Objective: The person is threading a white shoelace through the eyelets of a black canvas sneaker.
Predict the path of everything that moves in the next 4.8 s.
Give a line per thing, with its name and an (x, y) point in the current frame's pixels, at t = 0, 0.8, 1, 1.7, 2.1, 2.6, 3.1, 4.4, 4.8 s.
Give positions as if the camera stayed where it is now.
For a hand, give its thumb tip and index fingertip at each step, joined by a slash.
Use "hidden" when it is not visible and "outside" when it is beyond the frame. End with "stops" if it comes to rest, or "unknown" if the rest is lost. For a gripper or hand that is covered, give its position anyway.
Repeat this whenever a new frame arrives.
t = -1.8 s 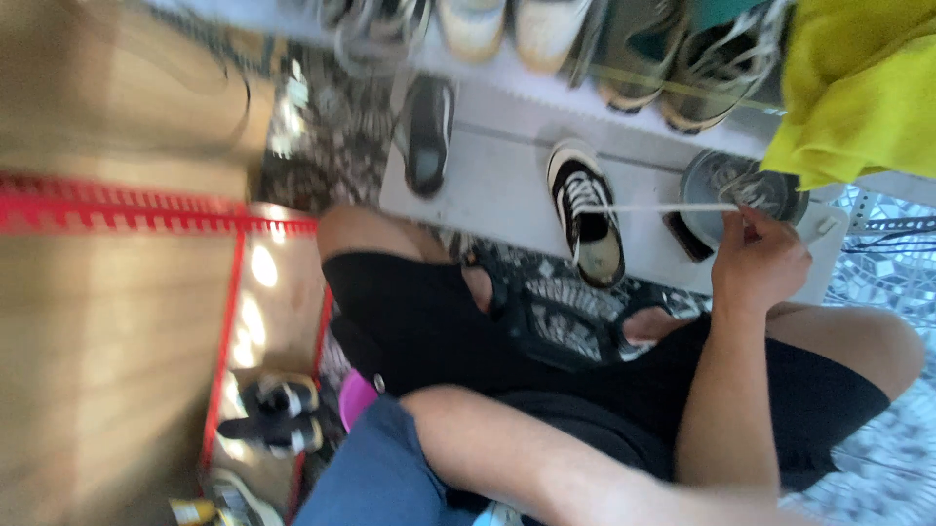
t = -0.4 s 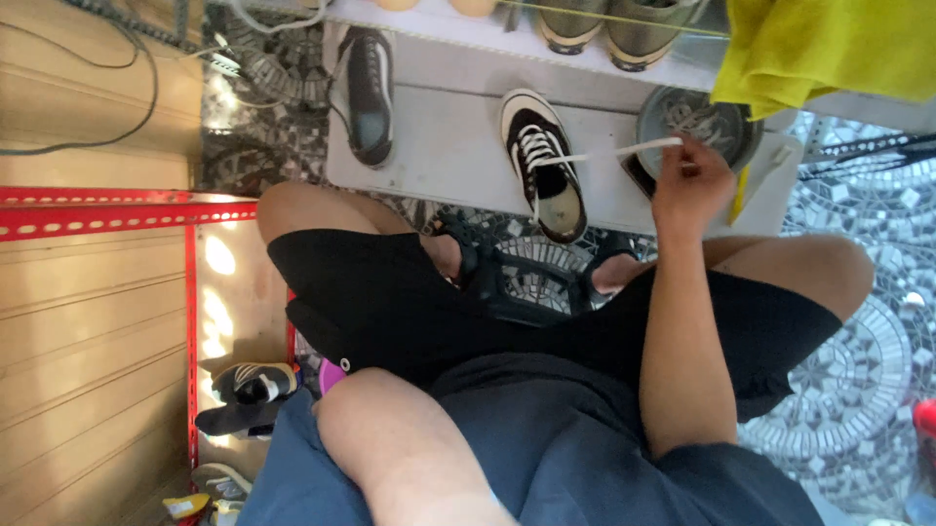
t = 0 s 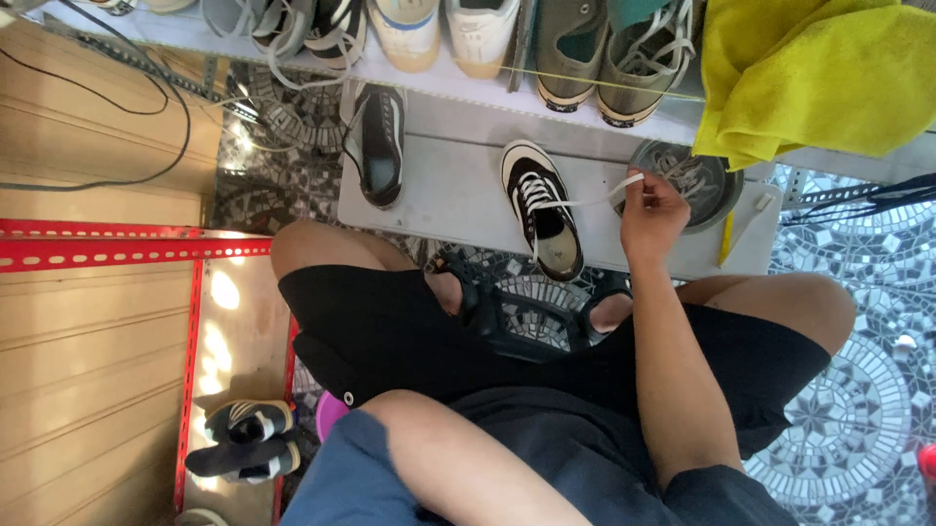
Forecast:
black canvas sneaker with white toe cap: (543, 209) (543, 209) (543, 209) (547, 212) (547, 219) (543, 223) (543, 227) (557, 235) (549, 243)
left hand: (499, 360)/(515, 376) (639, 445)/(644, 454) (599, 269)/(581, 251) (555, 240)/(540, 221) (547, 229)/(550, 210) (541, 217)/(544, 214) (534, 208)/(530, 208) (584, 213)/(569, 212) (574, 199)/(576, 193)
right hand: (636, 177)/(635, 180) (667, 179)/(675, 164) (686, 187)/(688, 176) (634, 200)/(639, 200) (659, 190)/(664, 192) (638, 199)/(645, 198) (623, 207)/(628, 206) (618, 211)/(623, 207) (562, 220)/(570, 220)

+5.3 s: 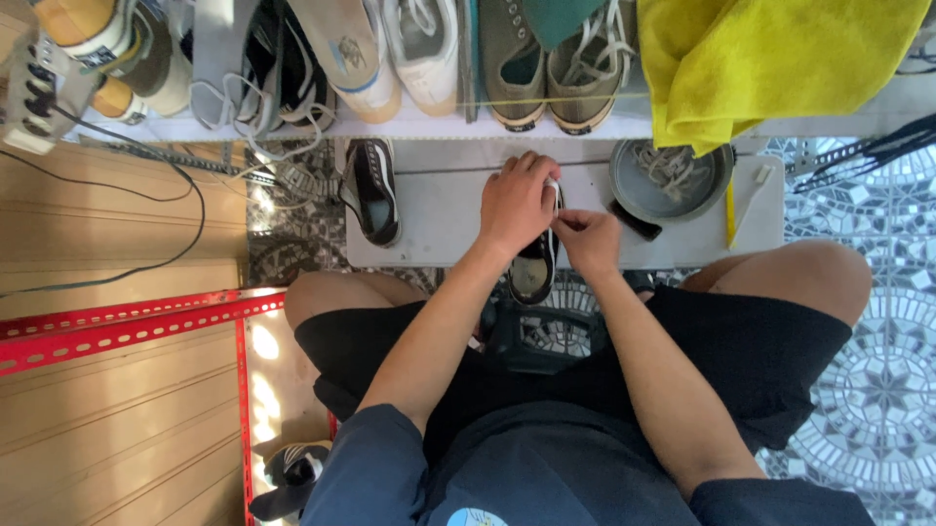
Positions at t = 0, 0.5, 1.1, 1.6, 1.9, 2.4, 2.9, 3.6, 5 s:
black canvas sneaker with white toe cap: (534, 254) (536, 234) stops
white shoelace: (557, 199) (541, 211) (536, 216) stops
left hand: (552, 189)/(552, 182) (539, 195)/(537, 228) (537, 211)/(531, 232) (547, 202)/(538, 229) (552, 206)/(536, 227) (562, 205)/(546, 226) (558, 216)/(541, 225) (547, 221)/(535, 226) (527, 236)/(518, 227)
right hand: (553, 218)/(558, 216) (550, 224)/(555, 220) (543, 231)/(549, 230) (545, 231)/(550, 228) (526, 245)/(552, 209) (549, 231)/(555, 218) (546, 224)/(548, 223) (534, 236)/(545, 225) (557, 197)/(556, 230)

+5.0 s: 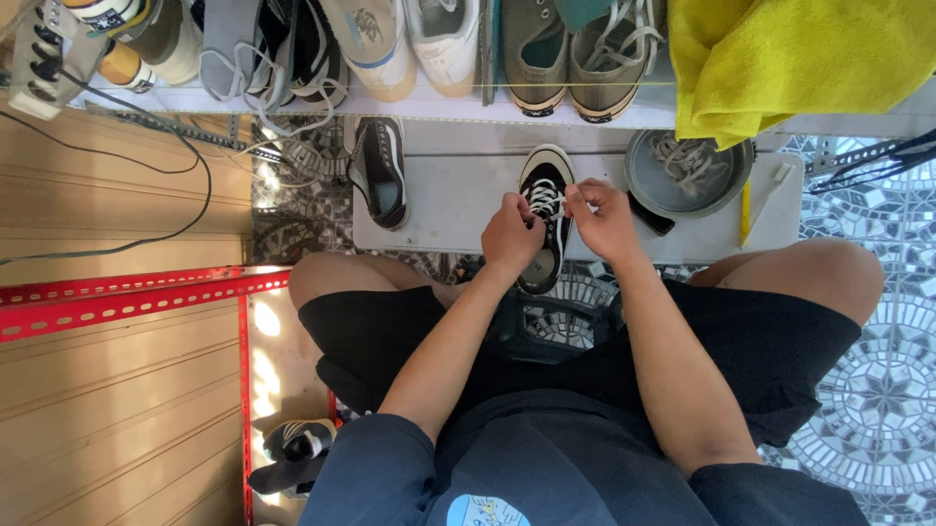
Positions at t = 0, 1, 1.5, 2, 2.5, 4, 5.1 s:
white shoelace: (547, 202) (537, 216) (526, 217) (523, 218) (534, 222) (534, 207) (530, 221)
left hand: (536, 221)/(527, 211) (501, 234)/(493, 219) (474, 232)/(464, 212) (463, 246)/(450, 226) (498, 283)/(491, 279) (525, 252)/(522, 254) (548, 286)/(551, 290)
right hand: (569, 182)/(566, 215) (564, 188)/(559, 214) (560, 195)/(553, 216) (540, 237)/(551, 203) (558, 234)/(567, 209) (535, 246)/(542, 250) (587, 218)/(576, 236)

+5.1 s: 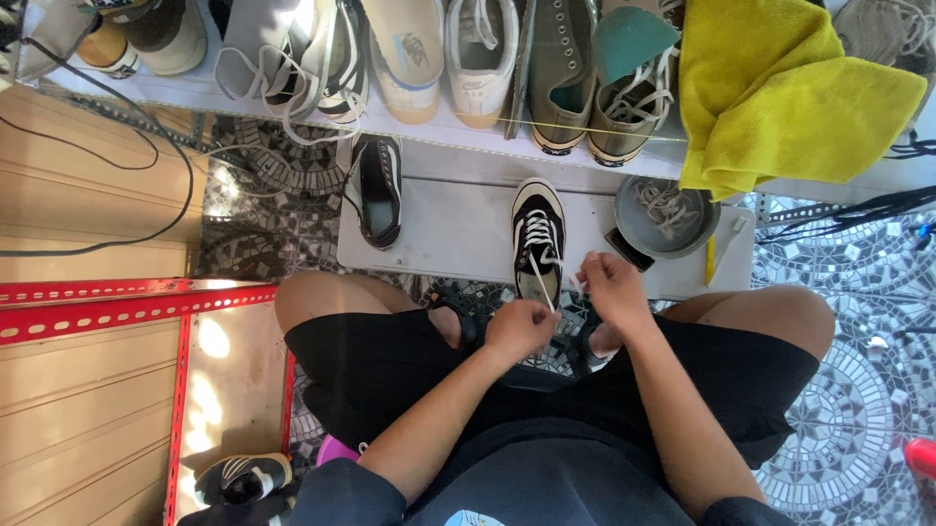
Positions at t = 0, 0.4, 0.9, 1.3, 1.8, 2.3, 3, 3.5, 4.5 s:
white shoelace: (538, 251) (539, 253) (540, 247) (541, 252) (548, 253) (542, 263) (535, 232) stops
left hand: (554, 314)/(553, 318) (559, 331)/(556, 335) (532, 291)/(515, 279) (535, 262)/(509, 228) (527, 260)/(529, 211) (541, 262)/(537, 250) (525, 261)/(518, 234) (525, 254)/(522, 241) (522, 253)/(518, 247)
right hand: (590, 252)/(577, 268) (557, 297)/(555, 294) (568, 294)/(558, 311) (559, 306)/(550, 327) (573, 307)/(562, 331) (565, 337)/(562, 352) (554, 252)/(554, 233) (543, 248)/(542, 243) (541, 254)/(541, 250)

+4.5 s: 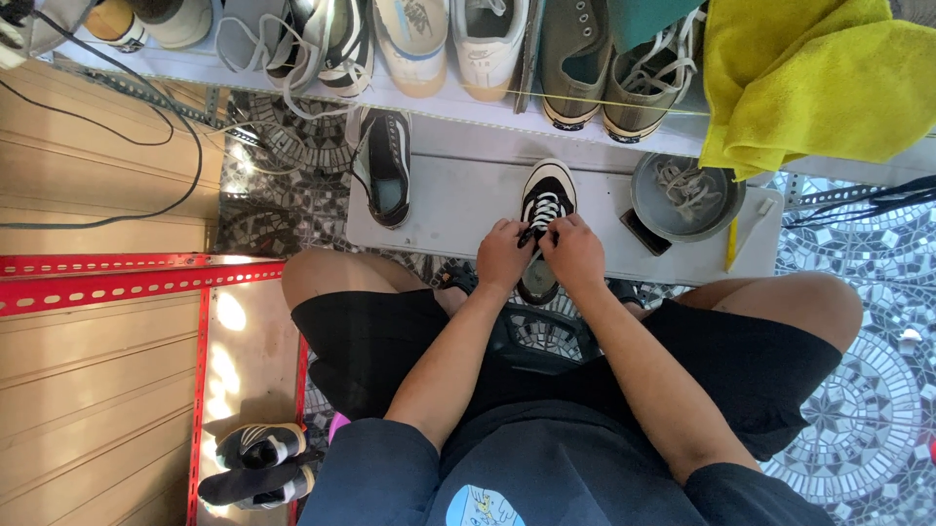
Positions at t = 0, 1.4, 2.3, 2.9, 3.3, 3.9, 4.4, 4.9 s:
left hand: (531, 233)/(527, 226) (547, 248)/(537, 244) (533, 261)/(522, 281) (535, 236)/(528, 224) (526, 228)/(526, 223) (530, 234)/(528, 227) (527, 235)/(526, 228) (528, 237)/(532, 216)
right hand: (551, 233)/(551, 229) (560, 232)/(562, 234) (545, 235)/(554, 217) (545, 237)/(546, 213) (558, 239)/(555, 222) (541, 233)/(542, 231) (537, 241)/(536, 243) (556, 243)/(564, 224)

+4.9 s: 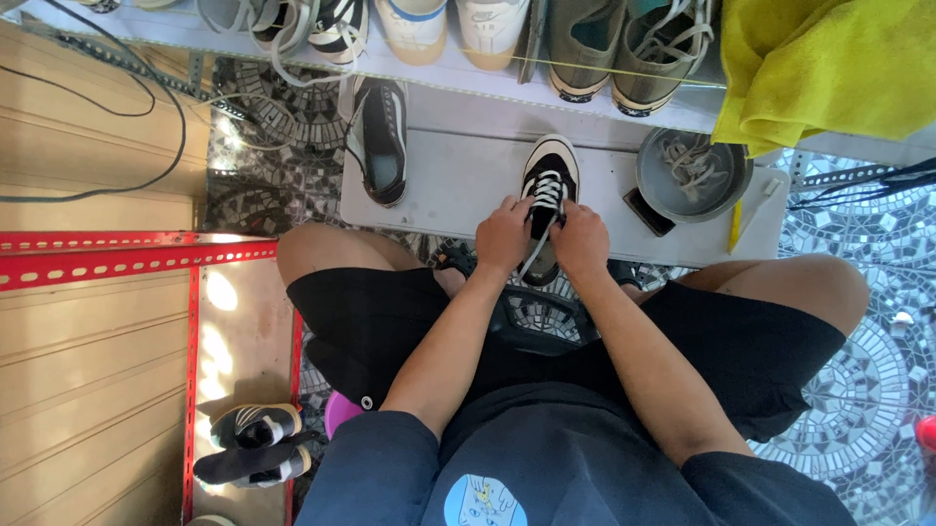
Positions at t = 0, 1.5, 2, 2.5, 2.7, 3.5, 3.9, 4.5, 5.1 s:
white shoelace: (547, 197) (547, 197) (547, 197) (542, 207) (543, 206) (542, 209) (545, 208) (547, 206) (552, 216)
left hand: (530, 216)/(534, 195) (523, 223)/(540, 177) (521, 224)/(533, 178) (540, 247)/(524, 259) (537, 247)/(522, 261) (534, 249)/(528, 247) (536, 255)/(531, 261) (523, 236)/(529, 261) (555, 305)/(554, 310)
right hand: (558, 223)/(567, 203) (564, 224)/(555, 175) (565, 223)/(558, 185) (553, 231)/(562, 245) (541, 241)/(547, 254) (534, 248)/(546, 262) (533, 251)/(547, 264) (580, 220)/(583, 247) (623, 249)/(619, 276)

